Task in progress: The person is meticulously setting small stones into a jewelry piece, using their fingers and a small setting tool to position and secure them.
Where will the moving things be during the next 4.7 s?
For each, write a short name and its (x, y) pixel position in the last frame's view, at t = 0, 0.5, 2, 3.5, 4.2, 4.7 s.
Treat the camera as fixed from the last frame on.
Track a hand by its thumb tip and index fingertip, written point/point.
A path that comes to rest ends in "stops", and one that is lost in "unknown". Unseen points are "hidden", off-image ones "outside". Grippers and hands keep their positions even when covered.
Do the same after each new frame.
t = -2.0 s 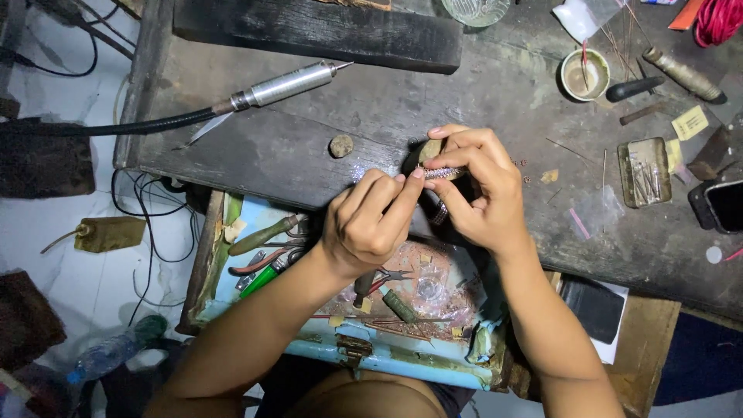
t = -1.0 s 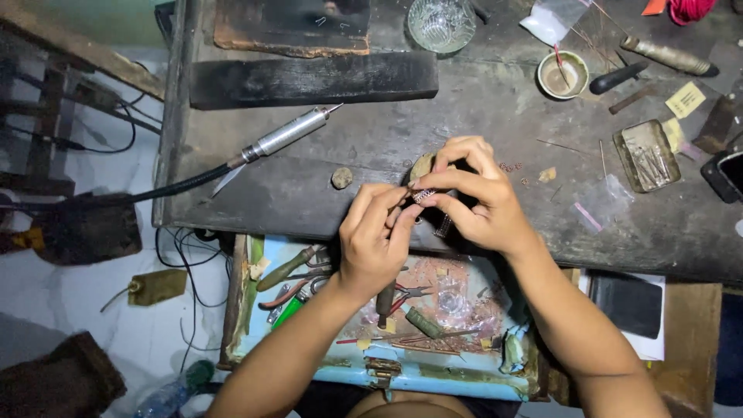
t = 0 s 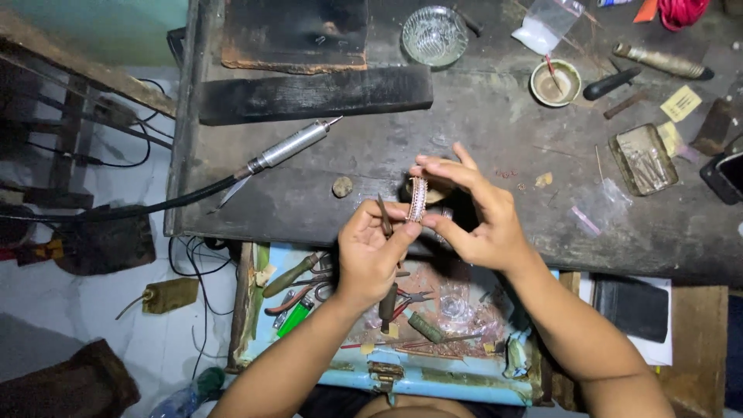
curved openwork metal jewelry piece: (418, 200) (430, 252) (430, 272) stops
thin metal setting tool: (385, 221) (404, 264) hidden hidden hidden hidden
left hand: (413, 222)/(400, 215) (442, 271)/(425, 270) (411, 260)/(410, 247) (409, 261)/(408, 252) stops
right hand: (418, 218)/(429, 169) (417, 270)/(428, 236) (436, 282)/(444, 266) (436, 281)/(447, 268) (436, 273)/(447, 263) (438, 274)/(448, 263)

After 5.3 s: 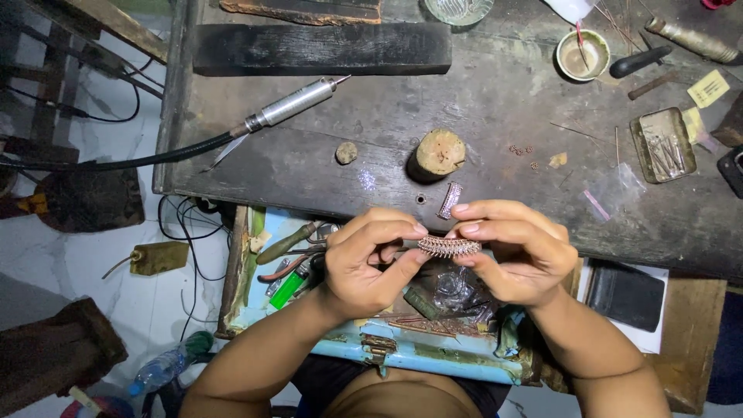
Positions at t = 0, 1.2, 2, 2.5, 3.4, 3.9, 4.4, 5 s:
curved openwork metal jewelry piece: (449, 246) (436, 238) (435, 235) (433, 232) (456, 232) (456, 242) (457, 245) (455, 236)
left hand: (425, 247)/(422, 234) (413, 241)/(413, 231) (413, 233)/(416, 224) (414, 234)/(416, 219) (399, 223)/(432, 218) (396, 240)/(429, 226) (401, 234)/(430, 229) (401, 226)/(425, 221)
right hand: (456, 253)/(467, 235) (443, 244)/(450, 225) (446, 237)/(453, 225) (441, 235)/(448, 225) (454, 231)/(447, 223) (450, 239)/(446, 238) (450, 240)/(448, 239) (456, 233)/(450, 225)

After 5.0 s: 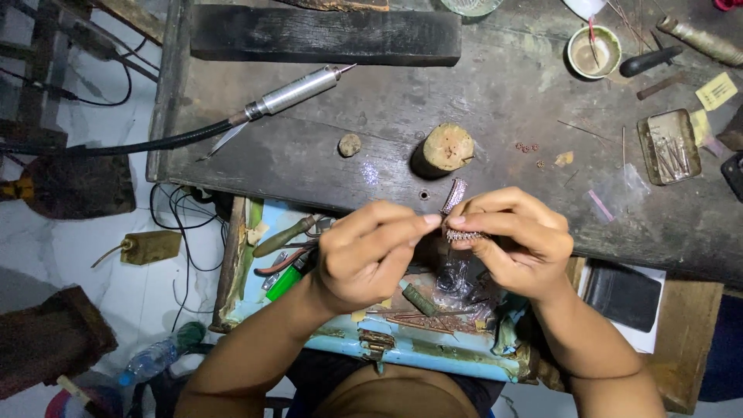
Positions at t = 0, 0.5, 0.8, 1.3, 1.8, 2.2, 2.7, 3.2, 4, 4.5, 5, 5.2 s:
curved openwork metal jewelry piece: (463, 235) (474, 222) (473, 218) (470, 222) (469, 220) (466, 214) (470, 227) (464, 239) (467, 248) (467, 256) (469, 239) (481, 235)
left hand: (410, 223)/(436, 219) (423, 227)/(442, 222) (418, 227)/(441, 226) (414, 225)/(438, 236) (414, 227)/(437, 235) (413, 217)/(436, 213) (412, 216)/(435, 216) (415, 228)/(439, 229) (414, 242)/(440, 235) (406, 261)/(437, 246) (413, 225)/(440, 221) (404, 219)/(434, 213)
right hand: (465, 232)/(458, 223) (464, 224)/(459, 216) (460, 224)/(462, 218) (455, 228)/(459, 223) (454, 225)/(457, 221) (449, 219)/(455, 212) (455, 234)/(464, 223) (448, 247)/(459, 238) (451, 255)/(466, 246) (450, 266)/(466, 254) (454, 246)/(466, 233) (464, 241)/(477, 228)

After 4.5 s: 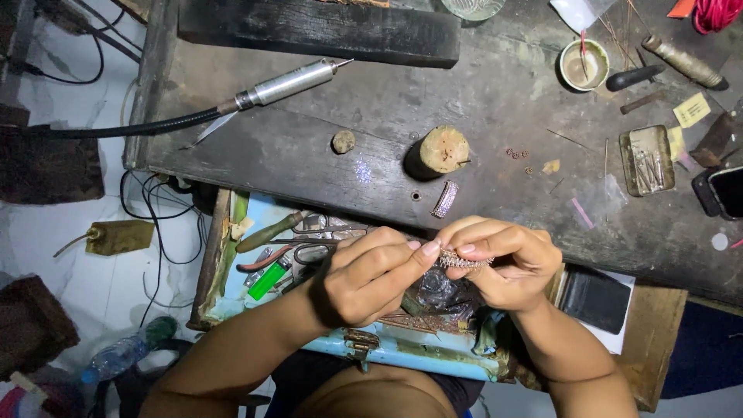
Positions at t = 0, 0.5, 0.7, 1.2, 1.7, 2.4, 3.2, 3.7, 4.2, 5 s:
curved openwork metal jewelry piece: (463, 261) (466, 245) (478, 241) (468, 238) (461, 238) (465, 241) (441, 208) (442, 199) (439, 220) (440, 226)
left hand: (408, 266)/(439, 251) (414, 229)/(442, 226) (405, 222)/(437, 218) (413, 222)/(447, 224) (431, 234)/(443, 213) (438, 239)/(444, 223) (403, 231)/(421, 207) (418, 232)/(432, 210) (419, 222)/(417, 191) (418, 221)/(423, 200)
right hand: (446, 271)/(462, 259) (451, 251)/(463, 238) (461, 246)/(474, 233) (451, 241)/(464, 231) (442, 240)/(457, 231) (440, 251)/(459, 232) (453, 226)/(471, 222) (459, 214)/(473, 204) (464, 227)/(471, 209) (446, 239)/(463, 220)

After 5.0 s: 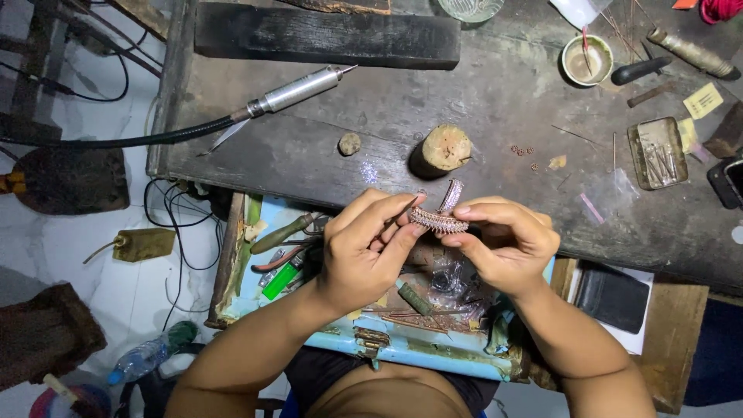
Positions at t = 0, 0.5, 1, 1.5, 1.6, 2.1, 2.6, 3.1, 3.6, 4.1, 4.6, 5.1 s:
curved openwork metal jewelry piece: (438, 222) (441, 216) (449, 200) (497, 174) (501, 171) (491, 167) (480, 179) (470, 188) (460, 189) (462, 186) (457, 187) (455, 189)
left hand: (416, 217)/(419, 196) (423, 220)/(421, 201) (431, 216)/(418, 188) (383, 276)/(376, 249) (388, 271)/(380, 252) (394, 241)/(413, 235) (391, 245)/(405, 243) (364, 199)/(358, 198) (348, 197)/(344, 170) (320, 164)/(337, 151) (318, 179)/(339, 158) (338, 196)/(355, 189)
right hand: (446, 235)/(462, 216) (446, 220)/(460, 204) (454, 208)/(471, 167) (509, 176)/(526, 152) (513, 175)/(530, 148) (483, 183)/(512, 148) (472, 202)/(492, 160) (476, 204)/(477, 172) (461, 204)/(472, 174) (454, 197)/(470, 174) (450, 197)/(464, 174) (452, 191)/(459, 183)

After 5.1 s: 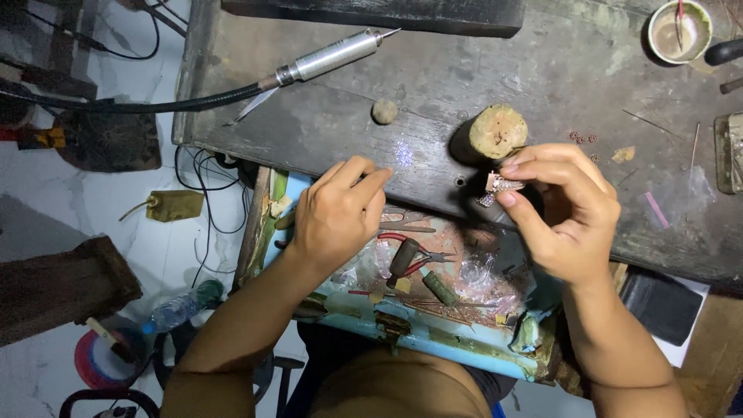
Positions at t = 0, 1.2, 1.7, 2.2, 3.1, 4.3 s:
curved openwork metal jewelry piece: (505, 183) (494, 143) (502, 143) (503, 138) stops
left hand: (370, 179)/(389, 173) (378, 180)/(391, 171) (376, 178)/(393, 168) (426, 160)/(455, 143) (418, 162)/(437, 139) (438, 176)/(461, 156)
right hand: (501, 186)/(511, 176) (504, 143)/(492, 134) (509, 145)/(501, 132) (483, 150)/(521, 107) (485, 119)/(514, 151) (483, 154)/(515, 120)

